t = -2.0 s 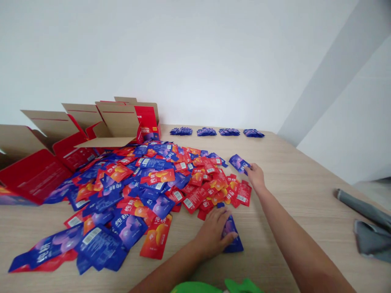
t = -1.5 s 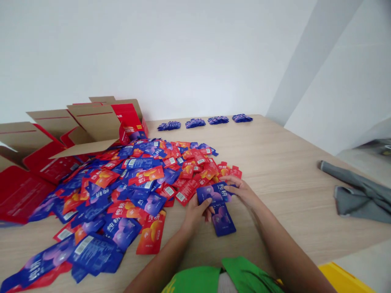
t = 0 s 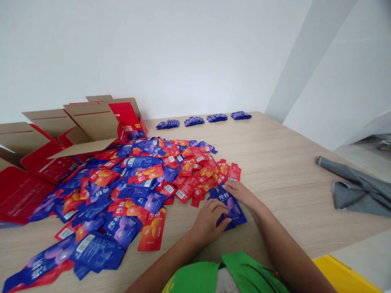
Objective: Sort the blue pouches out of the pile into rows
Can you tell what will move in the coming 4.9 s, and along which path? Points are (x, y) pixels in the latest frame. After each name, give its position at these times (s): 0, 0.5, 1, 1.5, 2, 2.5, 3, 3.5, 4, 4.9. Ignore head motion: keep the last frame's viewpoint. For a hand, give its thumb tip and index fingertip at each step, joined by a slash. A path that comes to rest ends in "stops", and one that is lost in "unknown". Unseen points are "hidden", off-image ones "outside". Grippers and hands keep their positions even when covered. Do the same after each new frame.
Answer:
blue pouch: (208, 148) (208, 148) (210, 149) (243, 148) (226, 212) (216, 202) (222, 206) (238, 210) (247, 209) (247, 209)
left hand: (230, 219)/(229, 215) (234, 236)/(234, 209) (232, 229)/(232, 209) (218, 205)/(219, 193) (227, 217)/(233, 220) (224, 209)/(222, 219) (232, 221)/(223, 226) (229, 235)/(228, 206) (212, 201)/(208, 184) (213, 204)/(227, 200)
right hand: (221, 185)/(229, 192) (220, 158)/(218, 157) (215, 155)/(216, 156) (240, 141)/(237, 140) (222, 173)/(223, 169) (223, 186)/(226, 196) (227, 194)/(226, 202) (240, 201)/(239, 198) (239, 191)/(235, 182) (231, 197)/(219, 208)

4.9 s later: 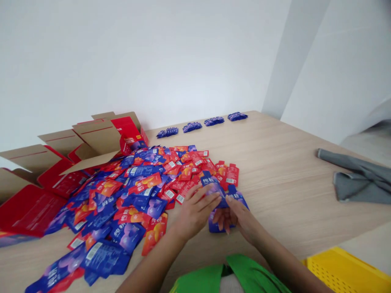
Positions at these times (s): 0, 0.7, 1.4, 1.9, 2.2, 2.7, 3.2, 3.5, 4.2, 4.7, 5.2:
blue pouch: (213, 190) (219, 207) (238, 205) stops
blue pouch: (154, 207) (154, 207) (156, 207) (157, 187) (192, 200) (224, 221) (239, 198) (247, 204) stops
blue pouch: hidden (139, 198) (139, 198) (139, 198) (139, 198) (139, 198) (139, 198) (139, 198) (136, 197) (129, 188) (194, 197)
left hand: (209, 205)/(222, 200) (235, 223)/(228, 238) (162, 216)/(166, 201) (155, 186)/(160, 178) (181, 181)/(186, 185) (229, 238)/(243, 236) (210, 225)/(214, 209) (215, 232)/(220, 214) (155, 190)/(152, 182) (133, 185)/(134, 183) (176, 185)/(177, 189)
right hand: (225, 196)/(216, 208) (231, 211)/(232, 224) (246, 202)/(245, 204) (234, 206)/(236, 215) (213, 225)/(212, 231) (229, 210)/(219, 214) (247, 195)/(242, 202) (255, 199)/(255, 211) (250, 200)/(253, 206) (252, 202)/(252, 207) (209, 215)/(203, 219)

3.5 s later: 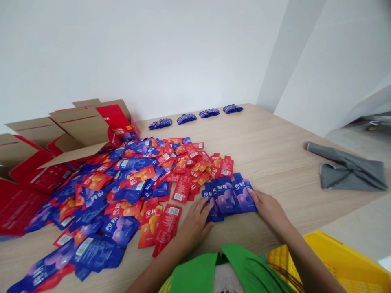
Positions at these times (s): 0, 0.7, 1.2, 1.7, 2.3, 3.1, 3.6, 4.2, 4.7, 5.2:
blue pouch: (131, 191) (127, 190) (119, 182) (191, 188) (238, 191) (240, 195) stops
blue pouch: hidden hidden hidden hidden (157, 174) (156, 172) (155, 164) (209, 204) (202, 205) (218, 203)
left hand: (210, 222)/(214, 205) (148, 183)/(145, 175) (123, 178)/(125, 177) (171, 178)/(172, 181) (216, 207)/(214, 191) (159, 176)/(155, 167) (157, 165)/(160, 160) (208, 217)/(220, 215) (218, 212)/(216, 221) (226, 221)/(218, 234)
right hand: (249, 189)/(248, 200) (244, 190)/(246, 196) (246, 192)/(245, 197) (205, 206)/(199, 210) (241, 180)/(237, 183) (241, 184)/(237, 182) (234, 190)/(229, 191) (221, 202)/(220, 213) (214, 207)/(217, 223) (226, 196)/(229, 209)

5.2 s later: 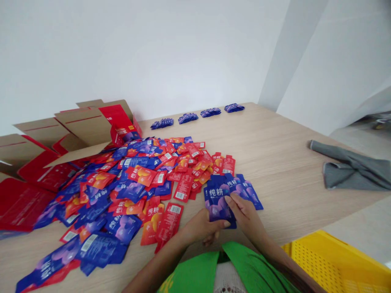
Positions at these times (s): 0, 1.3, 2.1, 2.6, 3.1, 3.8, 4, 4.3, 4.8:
blue pouch: (219, 202) (238, 195) (235, 192) (235, 192) (235, 192) hidden hidden hidden hidden
blue pouch: (158, 177) (153, 168) (183, 183) (206, 193) (218, 196) (248, 191) (239, 193) hidden hidden
left hand: (227, 220)/(219, 232) (166, 177)/(162, 167) (172, 176)/(176, 175) (194, 182)/(211, 188) (226, 215)/(223, 217) (206, 196)/(204, 196) (200, 193)/(198, 191) (211, 194)/(210, 191) unknown
right hand: (228, 195)/(231, 208) (244, 186)/(249, 197) (230, 192)/(219, 195) (215, 203)/(218, 211) (218, 206)/(215, 198) (242, 186)/(239, 191) (237, 189)/(240, 190) (233, 191)/(240, 178) (235, 192)/(235, 181)

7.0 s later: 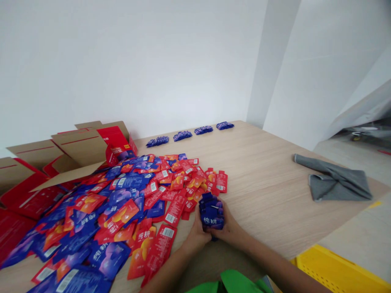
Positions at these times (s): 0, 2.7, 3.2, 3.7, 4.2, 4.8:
bunch of blue pouches: (211, 213) (236, 146) (234, 130) stops
left hand: (211, 236)/(205, 201) (236, 148)/(235, 150) (234, 135)/(233, 134) (237, 135)/(229, 128) (234, 132)/(224, 128) (234, 136)/(227, 129)
right hand: (208, 231)/(212, 198) (233, 140)/(233, 142) (233, 129)/(236, 126) (230, 126)/(235, 129) (239, 128)/(240, 131) (237, 129)/(238, 128)

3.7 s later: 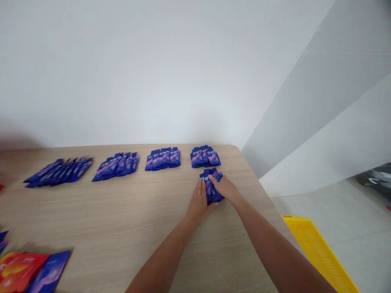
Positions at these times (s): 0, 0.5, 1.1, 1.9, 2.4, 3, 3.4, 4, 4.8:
blue pouch: (196, 158) (196, 158) (196, 158) (196, 158) (196, 158) (193, 157) (186, 157) stops
left hand: (217, 202)/(206, 181) (213, 194)/(198, 178) (211, 198)/(203, 180) (211, 196)/(211, 185) (207, 195)/(209, 183) (202, 196)/(204, 179) (198, 184)/(195, 175) (205, 189)/(204, 179) (195, 188)/(195, 179)
right hand: (210, 176)/(219, 178) (227, 186)/(227, 184) (220, 192)/(224, 182) (223, 193)/(222, 185) (225, 191)/(225, 181) (226, 191)/(221, 183) (217, 176)/(227, 172) (212, 181)/(219, 175) (235, 193)/(232, 189)

